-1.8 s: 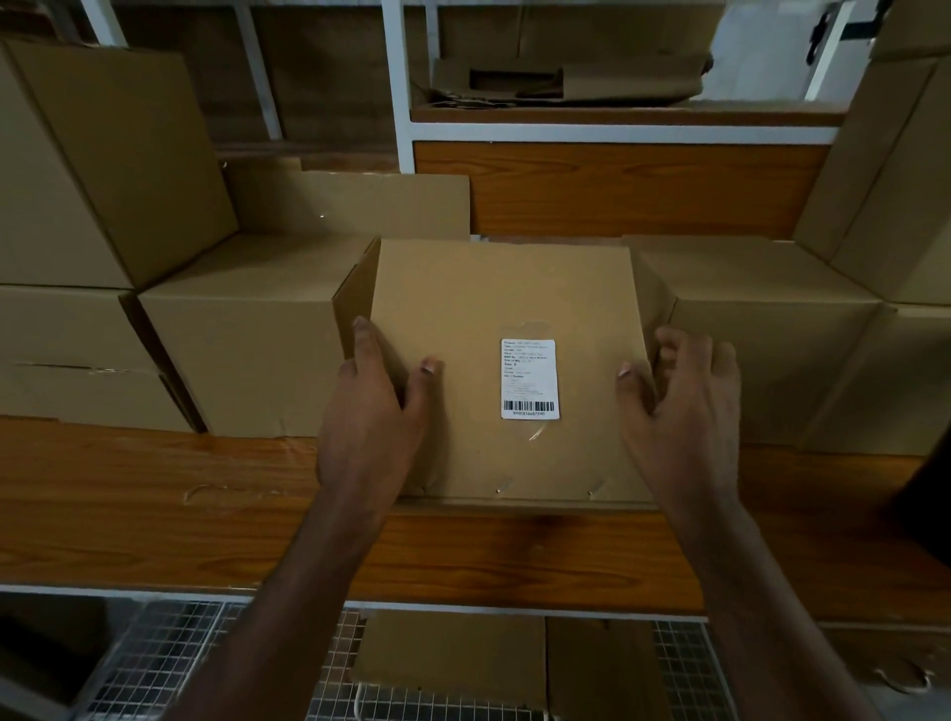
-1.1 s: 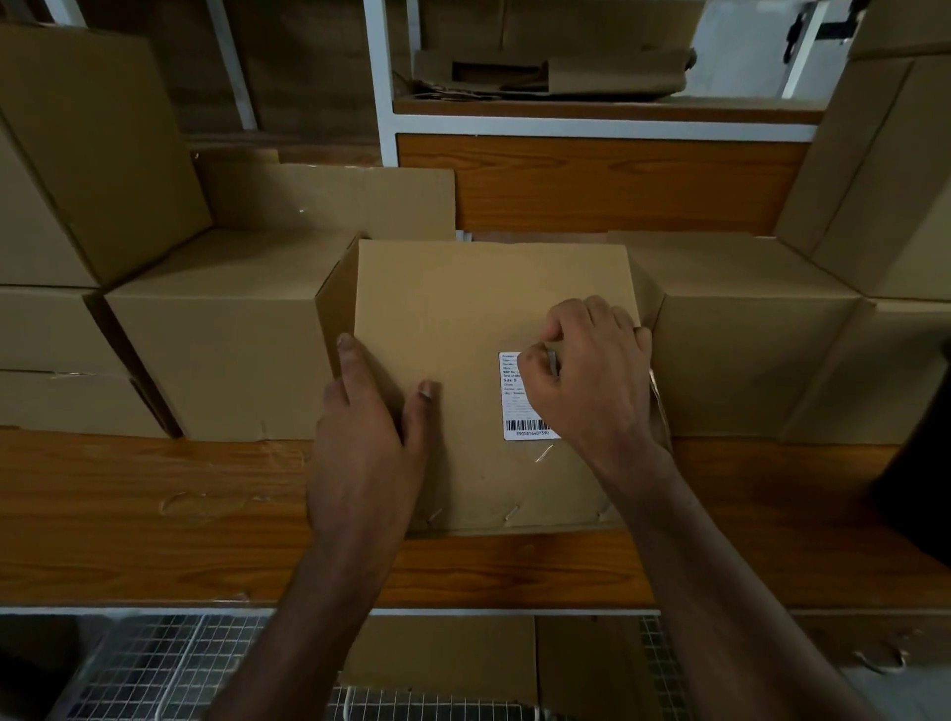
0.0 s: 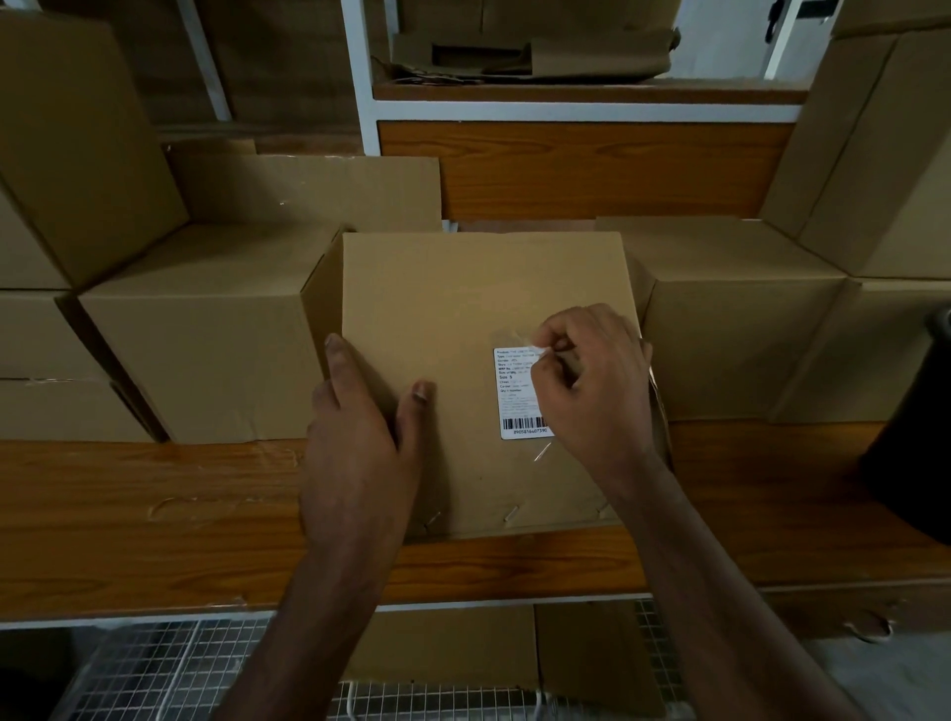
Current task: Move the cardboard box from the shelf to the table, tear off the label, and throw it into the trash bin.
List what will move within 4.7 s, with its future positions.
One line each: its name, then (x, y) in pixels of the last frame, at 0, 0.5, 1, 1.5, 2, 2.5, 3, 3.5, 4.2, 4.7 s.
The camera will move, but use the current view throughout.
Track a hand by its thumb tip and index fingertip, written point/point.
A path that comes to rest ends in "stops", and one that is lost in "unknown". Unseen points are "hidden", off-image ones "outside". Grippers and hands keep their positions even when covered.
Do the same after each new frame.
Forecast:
brown cardboard box: (490, 384) (492, 382) (494, 383) (492, 373) (495, 364) (495, 360) stops
white barcode label: (519, 392) (518, 394) (522, 389) (518, 379) (512, 379) (514, 378) (517, 377) (529, 376) (523, 424) (514, 369)
left hand: (424, 379)/(333, 323) (423, 380)/(331, 321) (424, 375)/(332, 317) (420, 364)/(335, 313) (419, 354)/(337, 308) (418, 354)/(336, 308) (420, 352)/(338, 305) (421, 351)/(340, 302) (420, 333)/(346, 292) (421, 318)/(355, 281)
right hand: (551, 355)/(546, 346) (540, 352)/(536, 345) (536, 353)/(556, 287) (519, 360)/(530, 291) (516, 376)/(517, 372) (523, 379)/(539, 397) (526, 379)/(559, 405) (542, 375)/(548, 392) (538, 416)/(535, 412) (527, 368)/(522, 366)

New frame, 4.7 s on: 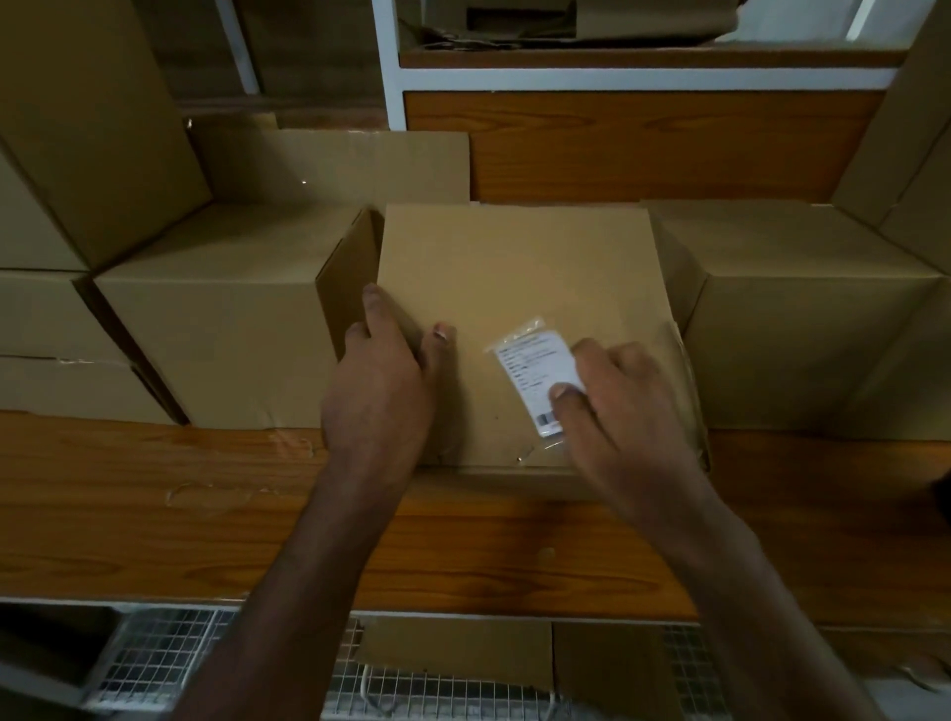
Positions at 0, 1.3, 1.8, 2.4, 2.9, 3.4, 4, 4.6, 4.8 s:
brown cardboard box: (523, 351) (521, 356) (527, 367) (493, 365) (493, 365) (493, 365) (493, 365) (493, 365) (506, 362)
white barcode label: (539, 378) (535, 332) (579, 368) (755, 449) outside outside hidden hidden hidden
left hand: (437, 315)/(367, 272) (436, 296)/(405, 271) (424, 290)/(419, 300) (619, 433)/(635, 426) outside outside outside (608, 325)/(587, 301) (490, 334)/(468, 313)
right hand: (555, 381)/(549, 376) (548, 334)/(545, 344) (587, 379)/(586, 367) (779, 472)/(751, 459) outside outside outside (698, 333)/(696, 303) (602, 343)/(616, 312)

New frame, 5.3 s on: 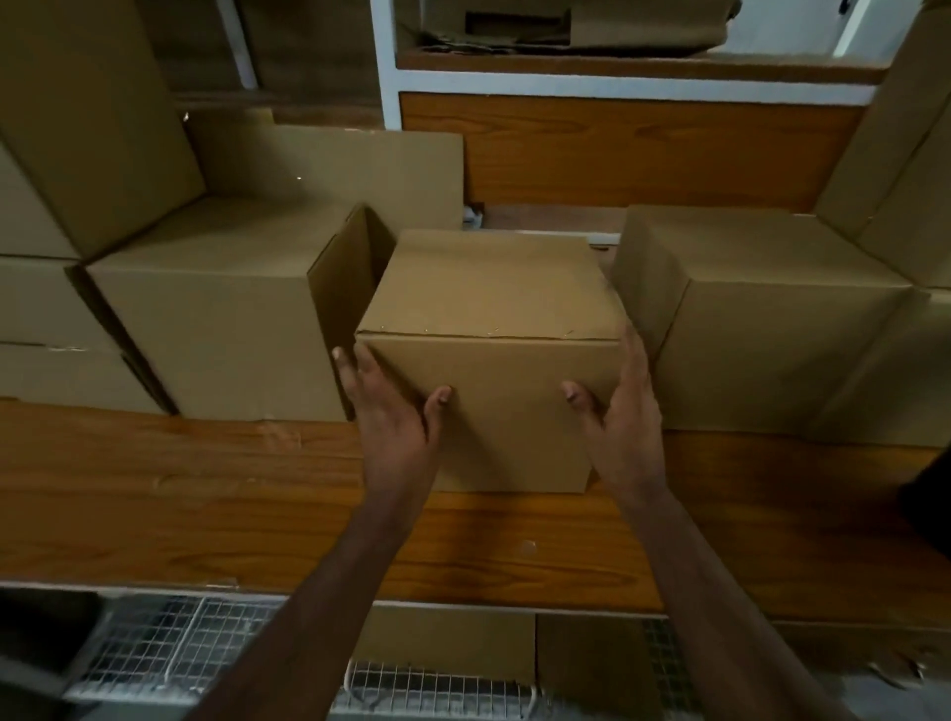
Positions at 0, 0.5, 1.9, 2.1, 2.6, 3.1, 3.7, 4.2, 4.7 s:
brown cardboard box: (493, 357) (475, 354) (258, 143) (256, 141) (250, 141) (258, 172) stops
brown cardboard box: (750, 320) (750, 320) (750, 320) (750, 320) (750, 320) (750, 320) (750, 320) (737, 314) (707, 321)
left hand: (446, 384)/(360, 339) (437, 446)/(397, 412) (104, 222)/(13, 179) (107, 229)/(15, 186) (106, 229)/(44, 189) (273, 217)/(291, 196) (711, 299)/(713, 259) (654, 305)/(680, 254) (651, 309)/(608, 248)
right hand: (566, 378)/(625, 315) (554, 473)/(577, 433) (271, 240)/(312, 205) (263, 243)/(305, 210) (266, 253)/(312, 199) (419, 268)/(425, 256) (808, 339)/(830, 315) (824, 318)/(872, 276) (785, 348)/(844, 320)

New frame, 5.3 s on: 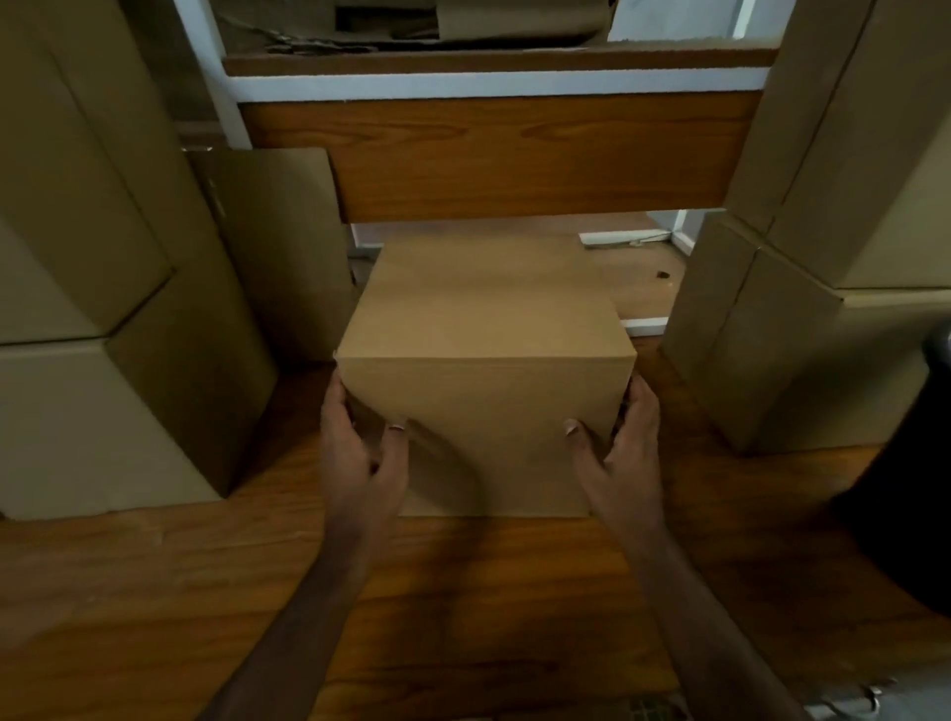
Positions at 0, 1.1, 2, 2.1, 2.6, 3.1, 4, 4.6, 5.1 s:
brown cardboard box: (486, 375) (461, 419) (463, 538) (452, 540) (457, 528) (474, 510) (413, 551) (428, 486) (425, 489)
left hand: (403, 416)/(343, 364) (373, 535)/(339, 490) (332, 703)/(310, 628) (319, 709)/(297, 631) (224, 636)/(222, 545) (361, 607)/(323, 536) (198, 593)/(132, 576) (233, 580)/(139, 507) (235, 579)/(145, 521)
right hand: (567, 424)/(621, 371) (524, 539)/(574, 485) outside/(603, 628) (553, 714)/(594, 623) (657, 624)/(685, 533) (573, 611)/(616, 533) (593, 577)/(605, 535) (528, 574)/(606, 448) (486, 512)/(539, 457)

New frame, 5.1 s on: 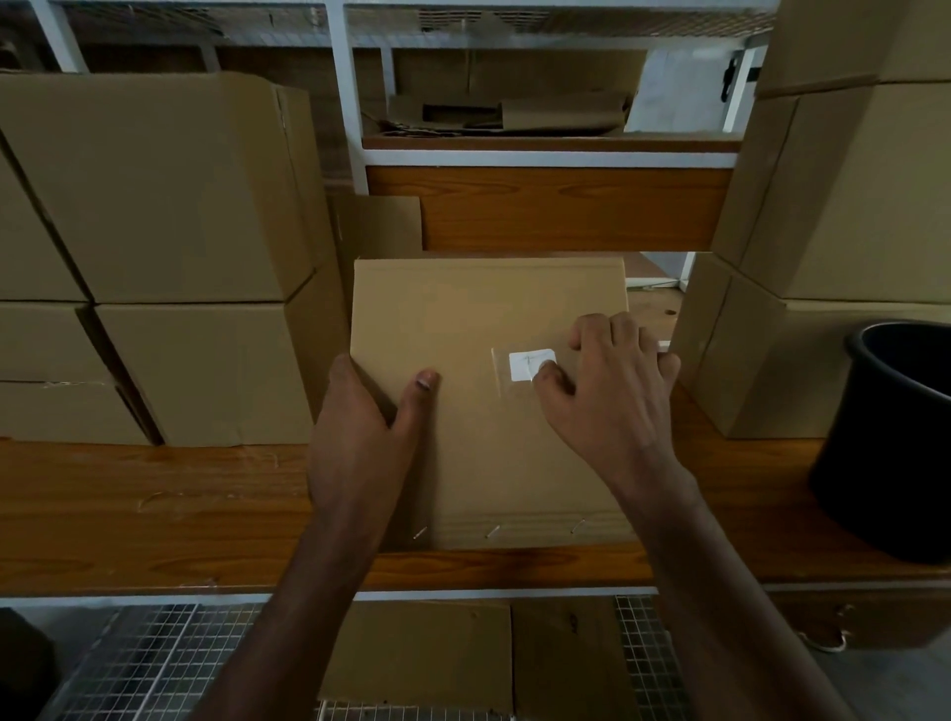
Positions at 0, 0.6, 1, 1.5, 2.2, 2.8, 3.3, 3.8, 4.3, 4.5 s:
small white taped label: (532, 364) (533, 367) (537, 372) (546, 376) (547, 395) (541, 401) (517, 421) (527, 444) (527, 437) (544, 398)
right hand: (547, 358)/(575, 337) (551, 366)/(577, 345) (548, 375)/(584, 329) (560, 398)/(575, 368) (562, 404)/(567, 393) (559, 404)/(555, 385) (547, 425)/(544, 421) (531, 426)/(508, 405) (549, 415)/(525, 385) (564, 386)/(549, 351)

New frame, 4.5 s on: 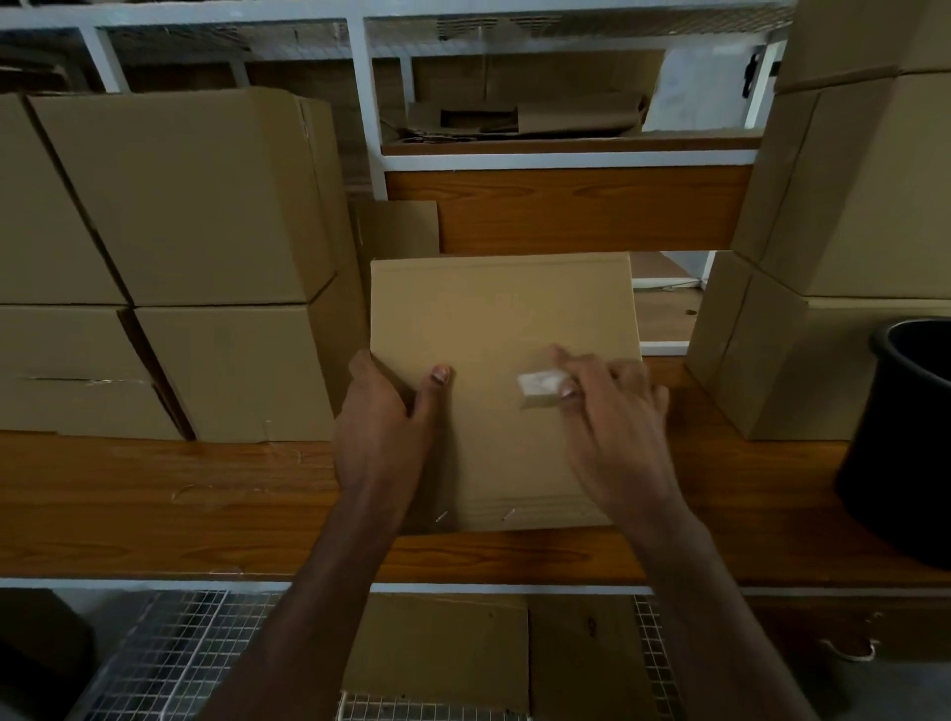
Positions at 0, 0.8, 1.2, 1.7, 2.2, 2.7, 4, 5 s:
brown cardboard box: (508, 389) (508, 396) (506, 417) (502, 420) stops
small white taped label: (542, 385) (560, 400) (574, 434) (581, 479) (555, 411) (702, 359) hidden hidden
left hand: (445, 364)/(389, 357) (443, 375)/(389, 356) (452, 422)/(386, 384) (422, 470)/(396, 439) (419, 429)/(393, 379) (594, 380)/(595, 340) outside (607, 372)/(604, 339)
right hand: (572, 380)/(558, 347) (585, 404)/(570, 371) (594, 461)/(581, 426) (596, 507)/(584, 490) (586, 442)/(577, 415) (752, 398)/(731, 387) outside (689, 426)/(687, 419)

